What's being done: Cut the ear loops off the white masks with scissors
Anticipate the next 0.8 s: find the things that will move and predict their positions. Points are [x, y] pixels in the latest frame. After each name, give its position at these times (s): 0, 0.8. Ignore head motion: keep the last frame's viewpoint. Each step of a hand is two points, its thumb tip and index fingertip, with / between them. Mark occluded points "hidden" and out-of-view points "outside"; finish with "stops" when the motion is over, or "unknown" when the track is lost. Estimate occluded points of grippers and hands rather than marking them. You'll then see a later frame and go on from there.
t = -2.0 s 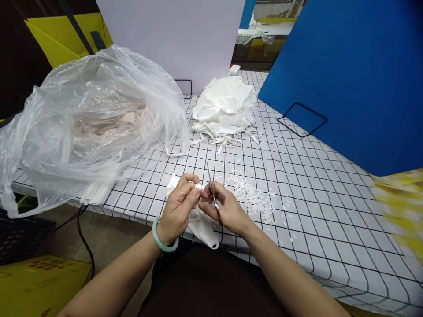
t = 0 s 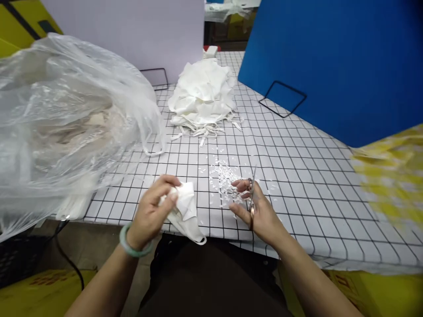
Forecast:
metal scissors: [252, 194] [223, 36]
white face mask: [185, 211] [189, 46]
left hand: [174, 191]/[174, 202] [192, 78]/[189, 49]
right hand: [224, 202]/[233, 191] [207, 70]/[214, 63]

